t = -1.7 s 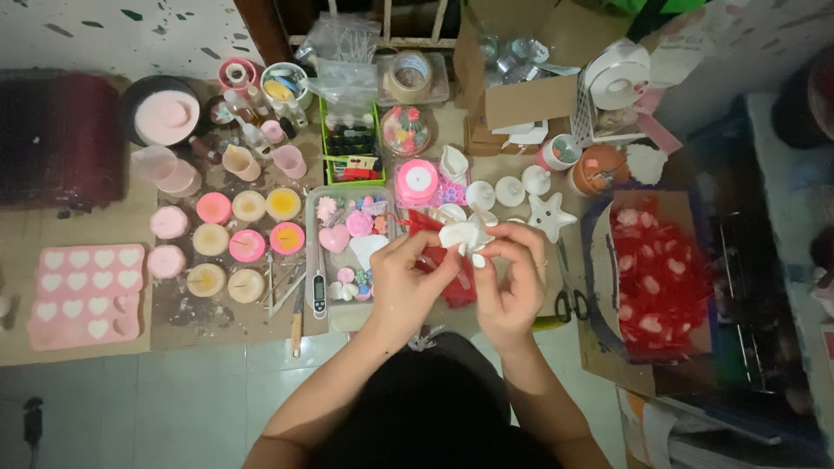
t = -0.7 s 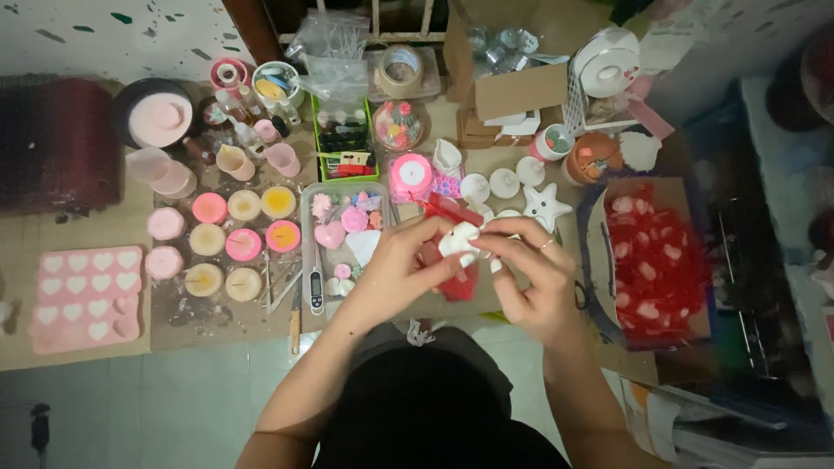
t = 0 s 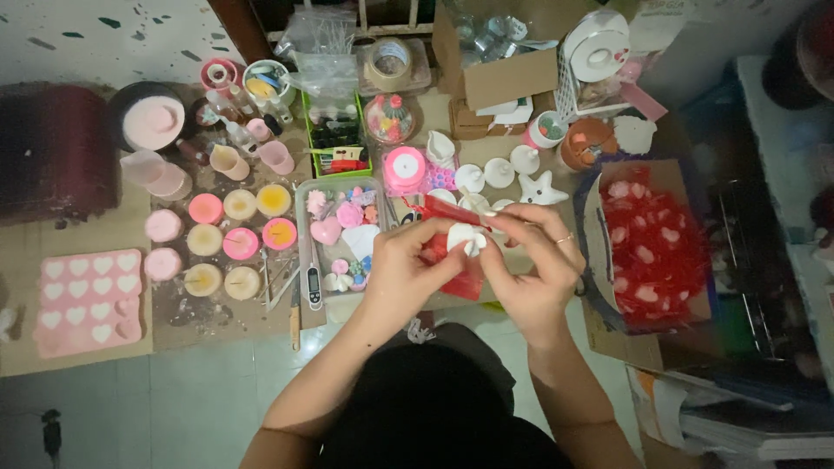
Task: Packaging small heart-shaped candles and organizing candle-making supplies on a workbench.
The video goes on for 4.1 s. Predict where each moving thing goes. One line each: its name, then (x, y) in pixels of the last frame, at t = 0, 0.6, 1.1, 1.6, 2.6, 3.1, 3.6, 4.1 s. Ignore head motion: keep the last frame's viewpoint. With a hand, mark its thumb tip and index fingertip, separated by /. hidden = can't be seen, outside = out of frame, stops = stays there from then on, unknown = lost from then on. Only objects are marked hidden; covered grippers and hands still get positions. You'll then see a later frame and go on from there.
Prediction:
white heart-shaped candle: (464, 237) (458, 234) (450, 225) (456, 222) (455, 226) (468, 221) (515, 210) (506, 204)
red organza drawstring pouch: (447, 224) (436, 235) (423, 229) (431, 229) (437, 219) (449, 210) (448, 222) (444, 235)
left hand: (458, 250)/(461, 230) (456, 246)/(456, 230) (442, 234)/(446, 221) (453, 239)/(455, 220) (453, 238)/(454, 218) (448, 222)/(461, 210) (448, 240)/(445, 189) (441, 238)/(441, 222)
right hand: (489, 239)/(495, 217) (484, 235)/(487, 215) (477, 252)/(477, 248) (482, 262)/(472, 236) (477, 235)/(475, 234) (460, 257)/(477, 219) (533, 217)/(530, 191) (530, 215)/(535, 190)

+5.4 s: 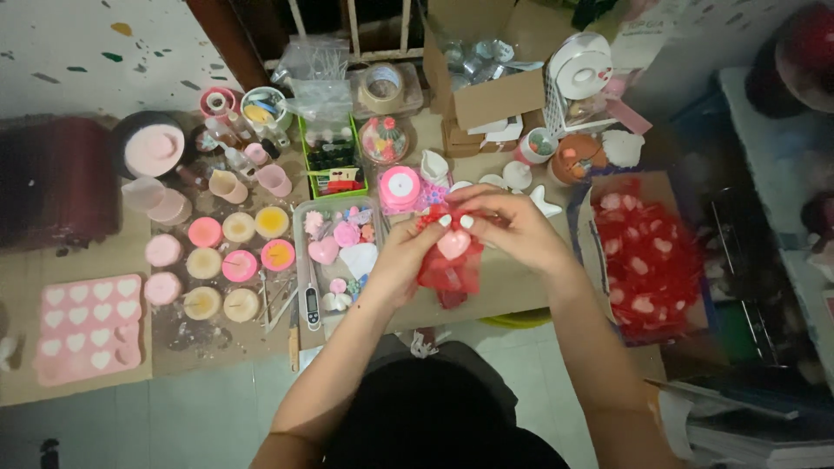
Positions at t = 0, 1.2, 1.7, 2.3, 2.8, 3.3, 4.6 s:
white heart-shaped candle: (453, 244) (471, 216) (456, 216) (455, 226) (454, 233) (454, 239) (473, 248)
red organza drawstring pouch: (450, 254) (473, 203) (457, 207) (447, 212) (441, 218) (447, 231) (473, 238)
left hand: (443, 222)/(455, 226) (426, 179)/(452, 185) (403, 178)/(426, 182) (411, 178)/(438, 176) (425, 187)/(448, 192) (425, 192)/(446, 192) (472, 233)/(465, 202)
right hand: (469, 228)/(456, 217) (516, 171)/(512, 164) (538, 187)/(534, 183) (457, 195)/(455, 181) (446, 201)/(444, 181) (455, 202)/(453, 194) (488, 189)/(483, 184)

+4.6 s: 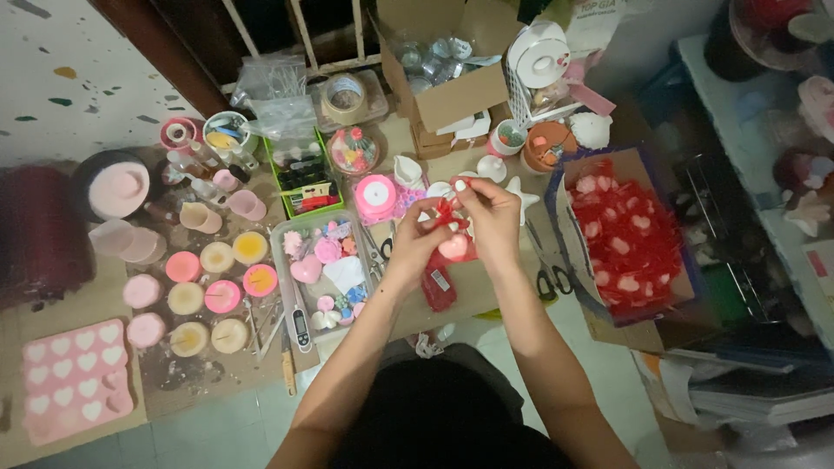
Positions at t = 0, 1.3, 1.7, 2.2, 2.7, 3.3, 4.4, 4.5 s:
white heart-shaped candle: (453, 246) (448, 232) (446, 230) (448, 230) (444, 232) (441, 232) (541, 232) hidden
red organza drawstring pouch: (452, 236) (449, 227) (448, 225) (449, 228) (446, 227) (444, 224) (544, 229) (602, 228)
left hand: (450, 231)/(440, 201) (437, 209)/(444, 209) (436, 209)/(440, 205) (444, 213)/(445, 201) (438, 204)/(444, 205) (415, 194)/(420, 195) (419, 224)/(413, 201) (395, 227)/(392, 209)
right hand: (459, 186)/(454, 181) (463, 213)/(457, 202) (459, 211)/(456, 202) (458, 210)/(455, 200) (462, 223)/(455, 207) (506, 207)/(509, 202) (530, 243)/(546, 230) (582, 233)/(604, 221)

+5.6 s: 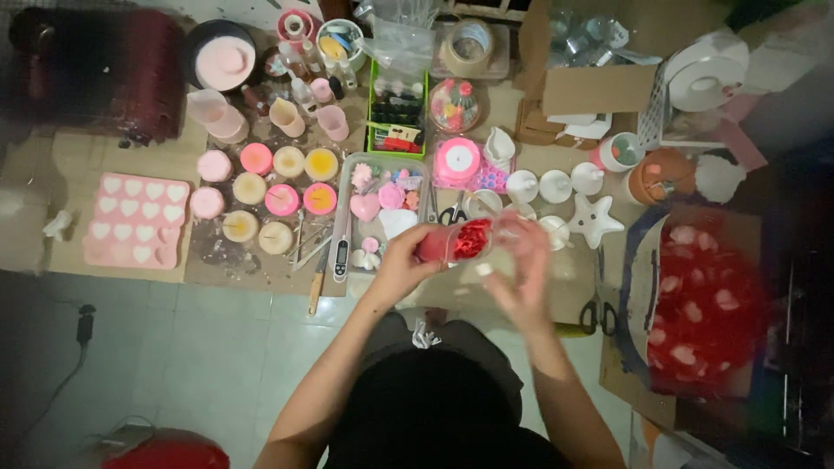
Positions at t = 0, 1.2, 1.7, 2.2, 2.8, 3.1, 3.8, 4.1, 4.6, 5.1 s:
plastic packet of red pouches: (455, 242) (482, 255) stops
red organza drawstring pouch: hidden (449, 216) (309, 220) (294, 216) (380, 203) (424, 215) (468, 215) (481, 214) (496, 204) (494, 207)
white heart-shaped candle: hidden hidden hidden hidden (414, 202) (439, 206) (481, 199) (481, 209) (491, 209) (493, 211)
left hand: (444, 264)/(443, 229) (422, 218)/(423, 208) (308, 223)/(304, 211) (279, 206)/(283, 204) (378, 208)/(371, 198) (425, 223)/(422, 207) (460, 175)/(478, 181) (464, 173)/(483, 177) (464, 168)/(481, 153) (456, 170)/(478, 154)
right hand: (479, 270)/(510, 227) (467, 219)/(468, 213) (379, 232)/(371, 224) (380, 256)/(379, 244) (429, 212)/(420, 167) (453, 218)/(439, 187) (490, 193)/(483, 173) (499, 197)/(494, 185) (531, 196)/(531, 180) (562, 198)/(557, 190)

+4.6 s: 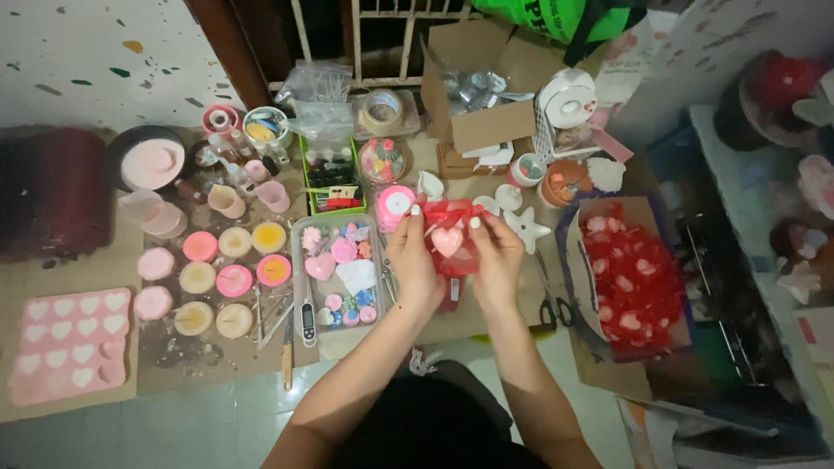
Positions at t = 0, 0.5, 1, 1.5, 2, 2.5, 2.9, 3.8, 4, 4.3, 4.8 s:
red organza drawstring pouch: (450, 236) (448, 238) (438, 240) (437, 242) (443, 251) (443, 255) stops
white heart-shaped candle: (447, 241) (448, 242) (440, 243) (436, 248) (440, 263) stops
left hand: (416, 212)/(426, 197) (410, 215)/(424, 198) (398, 212)/(422, 202) (399, 213)/(417, 212) (428, 224)/(439, 225) (428, 231)/(434, 223) (431, 233)/(440, 222) (446, 233)/(448, 213) (445, 230)/(450, 227) (439, 227)/(445, 227) (440, 227)/(446, 235)
right hand: (476, 223)/(472, 211) (500, 219)/(494, 213) (517, 228)/(512, 230) (508, 216)/(505, 218) (451, 219)/(450, 209) (439, 226)/(440, 215) (450, 225)/(446, 218) (463, 226)/(466, 219) (461, 226)/(466, 220) (465, 228)/(469, 218) (462, 233)/(460, 226)

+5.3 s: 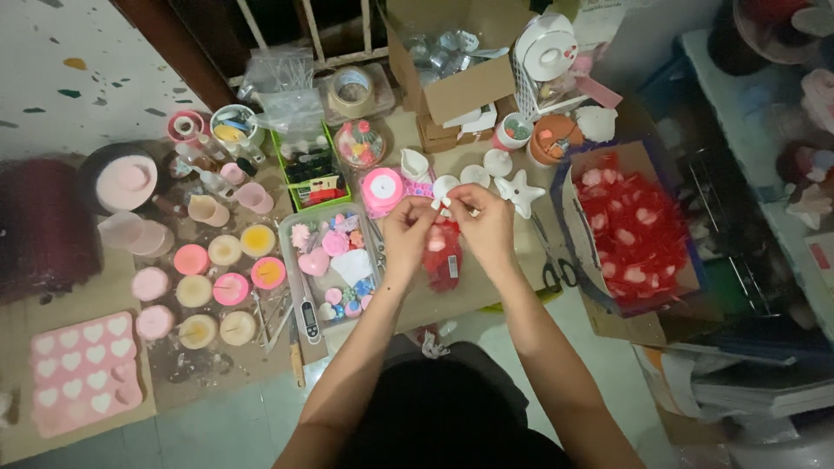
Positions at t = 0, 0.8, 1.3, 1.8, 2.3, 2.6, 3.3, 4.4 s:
plastic packet of red pouches: (443, 267) (443, 267) (443, 267) (443, 267) (443, 267) (443, 267) (443, 267) (445, 245)
red organza drawstring pouch: (439, 237) (434, 232) (418, 223) (415, 222) (495, 240) (518, 256) hidden hidden
white heart-shaped candle: (435, 242) (432, 236) (415, 226) (414, 225) (485, 250) (518, 261) hidden hidden
left hand: (430, 208)/(434, 204) (422, 206)/(427, 202) (386, 191)/(393, 194) (375, 183)/(380, 185) (458, 202)/(456, 204) (500, 197)/(496, 198) (372, 263)/(375, 261) (441, 259)/(441, 225)
right hand: (456, 202)/(452, 195) (444, 223)/(435, 211) (460, 232)/(461, 226) (471, 248)/(481, 248) (541, 230)/(522, 217) (532, 252)/(514, 242) (539, 237)/(540, 240) (474, 225)/(467, 211)

